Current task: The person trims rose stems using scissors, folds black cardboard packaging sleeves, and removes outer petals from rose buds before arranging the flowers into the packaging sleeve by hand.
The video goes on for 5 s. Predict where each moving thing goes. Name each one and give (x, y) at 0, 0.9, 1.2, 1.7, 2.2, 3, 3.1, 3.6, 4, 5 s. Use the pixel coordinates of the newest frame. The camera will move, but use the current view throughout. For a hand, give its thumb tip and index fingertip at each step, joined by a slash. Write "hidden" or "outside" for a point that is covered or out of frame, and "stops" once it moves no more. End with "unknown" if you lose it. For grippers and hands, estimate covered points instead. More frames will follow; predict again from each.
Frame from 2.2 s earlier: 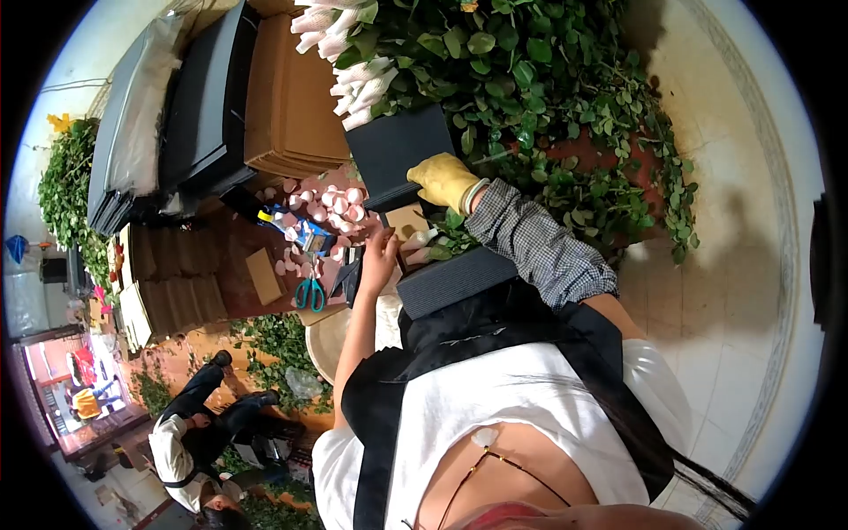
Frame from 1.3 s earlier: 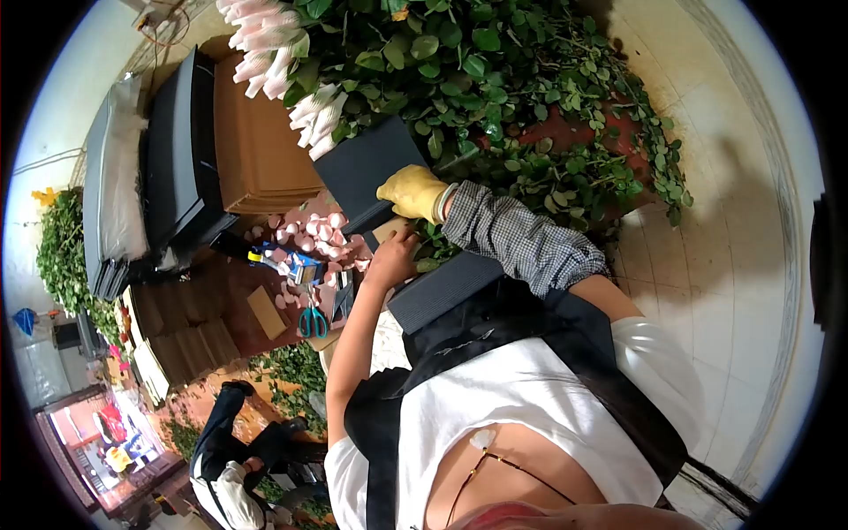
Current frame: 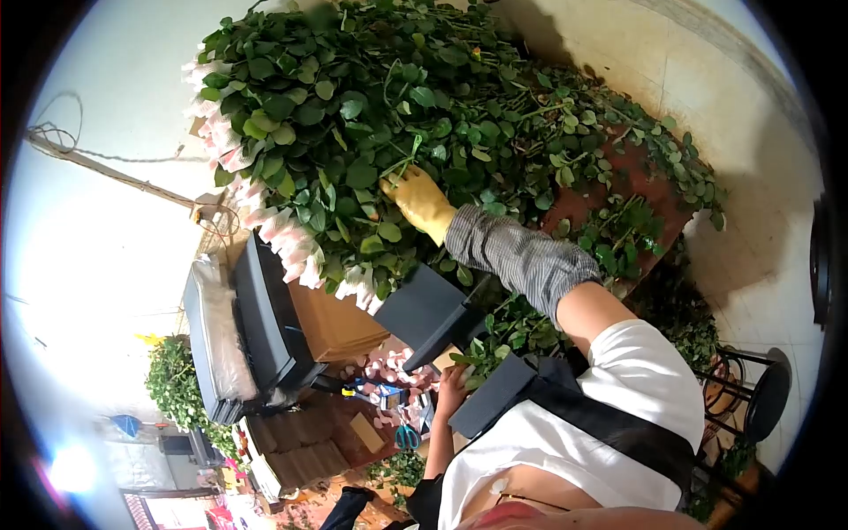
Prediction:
pink rose with netted bud: hidden hidden hidden (365, 108) (432, 166) (499, 270) stops
long-stemmed pink rose: hidden hidden hidden (381, 98) (406, 211) (515, 321) (519, 319) stops
right hand: (396, 191)/(386, 181) (333, 64)/(331, 53) (369, 67)/(359, 57) (394, 101)/(392, 97) (462, 159)/(454, 151) (538, 297)/(535, 297) (535, 298)/(536, 301) (537, 305)/(530, 302) (486, 244)/(480, 233) (402, 280)/(386, 276)

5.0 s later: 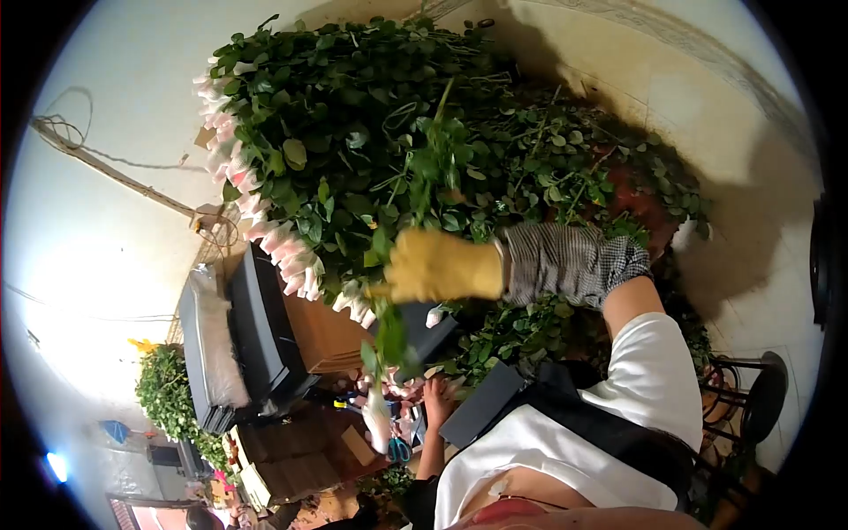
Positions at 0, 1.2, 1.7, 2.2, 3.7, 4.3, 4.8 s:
long-stemmed pink rose: (404, 258) (506, 313) (508, 320) (504, 328) stops
pink rose with netted bud: hidden hidden hidden hidden (361, 150) (363, 180) (359, 177)
right hand: (396, 285)/(380, 282) (511, 305)/(502, 300) (522, 316)/(517, 317) (502, 289)/(496, 272) (404, 126)/(381, 110) (368, 196)/(354, 185) (366, 136)/(354, 121)

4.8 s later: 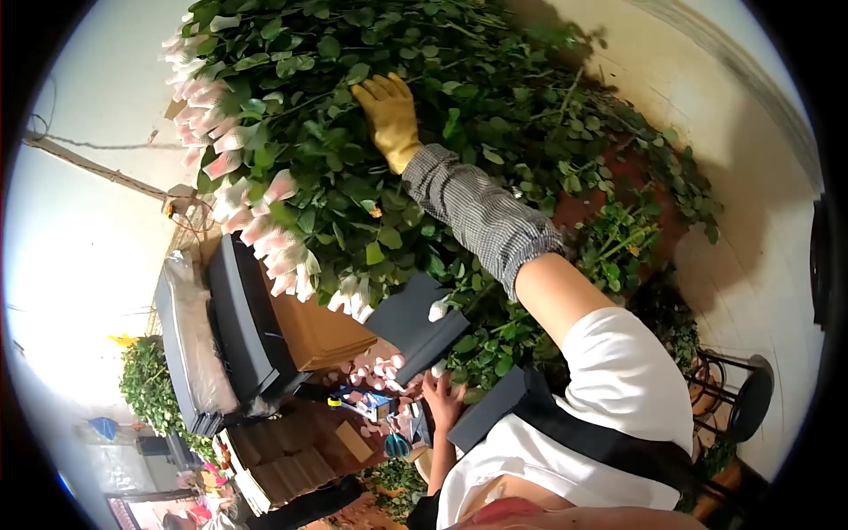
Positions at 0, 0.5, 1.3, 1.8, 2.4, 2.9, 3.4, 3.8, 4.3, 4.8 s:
long-stemmed pink rose: hidden hidden (452, 172) (457, 187) (533, 313) (483, 381) stops
long-stemmed pink rose: hidden hidden (439, 172) (400, 247) (502, 326) (485, 357) stops
white mesh bud sleeve: hidden hidden hidden hidden hidden (441, 416) (401, 429) (426, 413) (413, 418) (400, 421)
white mesh bud sleeve: hidden hidden hidden hidden hidden (448, 394) (448, 394) (451, 389) (435, 400) (421, 410)
white mesh bud sleeve: hidden hidden hidden hidden hidden (441, 381) (441, 381) (441, 381) (443, 378) (429, 409)
left hand: (465, 386)/(448, 370) (465, 385)/(447, 371) (464, 382)/(447, 370) (464, 382)/(445, 370) (462, 386)/(446, 376) (439, 400)/(450, 401) (411, 425)/(416, 424) (454, 393)/(452, 391) (445, 384)/(437, 388) (424, 401)/(423, 403)
right hand: (370, 105)/(356, 87) (368, 103)/(359, 85) (442, 148)/(442, 144) (456, 176)/(453, 163) (532, 312)/(515, 302) (460, 409)/(443, 402) (486, 375)/(487, 368) (475, 369)/(476, 364) (472, 360)/(471, 355) (462, 360)/(465, 348)

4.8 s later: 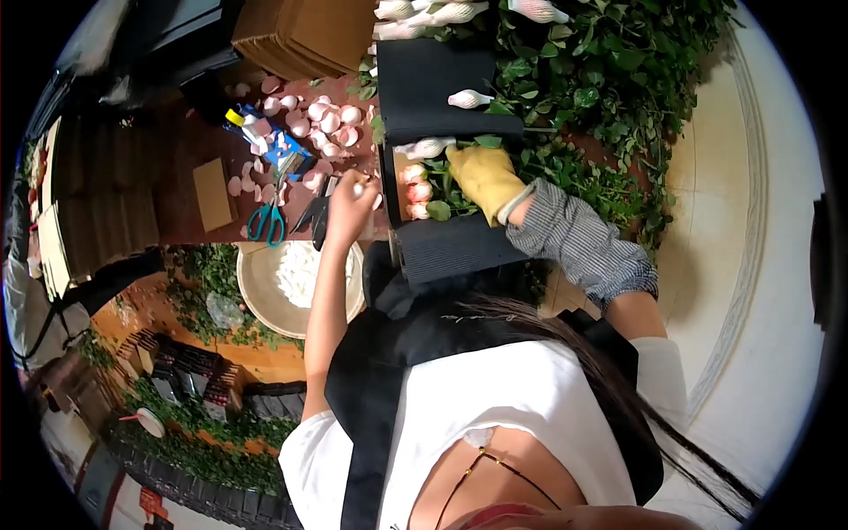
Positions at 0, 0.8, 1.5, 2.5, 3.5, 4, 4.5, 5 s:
long-stemmed pink rose: (470, 209) (470, 209) (470, 209) (497, 203) (502, 198) (497, 199) (495, 200) (488, 204)
white mesh bud sleeve: (363, 192) (301, 238) (265, 267) hidden hidden hidden hidden hidden
white mesh bud sleeve: (366, 193) (305, 237) (268, 267) hidden hidden hidden hidden hidden
white mesh bud sleeve: (371, 197) (309, 236) (269, 263) hidden hidden hidden hidden hidden
white mesh bud sleeve: (427, 147) (424, 150) (271, 255) hidden hidden hidden hidden hidden
left hand: (373, 183)/(364, 185) (426, 160)/(406, 160) (262, 282)/(234, 300) (457, 214)/(447, 189) (459, 211)/(460, 200) (463, 207)/(452, 203) (419, 185)/(410, 191) (455, 214)/(455, 187)
right hand: (457, 168)/(462, 159) (459, 164)/(461, 161) (454, 189)/(438, 165) (475, 214)/(476, 202) (475, 208)/(476, 193) (479, 209)/(475, 189) stops

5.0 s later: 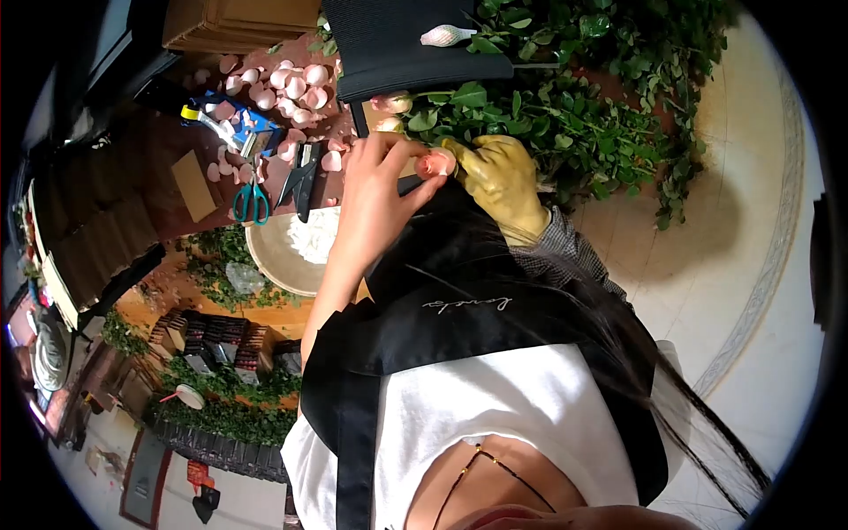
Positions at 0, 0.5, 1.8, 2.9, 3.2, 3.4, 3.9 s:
left hand: (429, 179)/(422, 150) (457, 182)/(466, 168) (394, 171)/(382, 171) (422, 189)/(422, 165) (404, 182)/(395, 167) (325, 168)/(322, 193) (416, 184)/(397, 162)

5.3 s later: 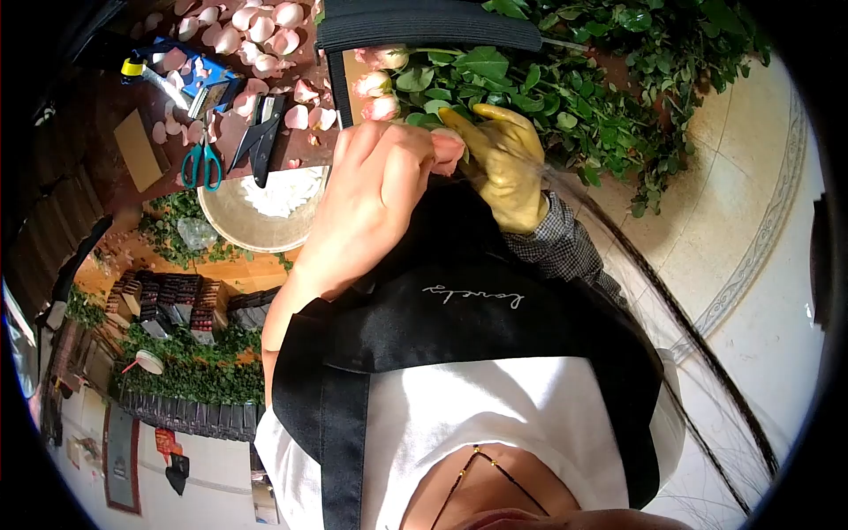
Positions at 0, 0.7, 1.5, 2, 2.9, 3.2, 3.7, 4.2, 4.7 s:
long-stemmed pink rose: (484, 139) (479, 131) (447, 125) (443, 132) stops
long-stemmed pink rose: (440, 109) (440, 109) (421, 105) (427, 114) (424, 111) (413, 111) (421, 110) (423, 108) (412, 108)
left hand: (415, 168)/(431, 150) (290, 138)/(280, 132) (417, 170)/(416, 167) (317, 143)/(321, 132) (294, 113)/(267, 100) (349, 125)/(348, 112) (327, 109)/(326, 107) (367, 130)/(360, 123) (351, 132)/(353, 143)
right hand: (460, 149)/(444, 110) (446, 145)/(432, 124) (413, 127)/(393, 111) (414, 128)/(403, 110) (403, 119)/(394, 109) (400, 118)/(389, 109) (401, 116)/(391, 104) stops

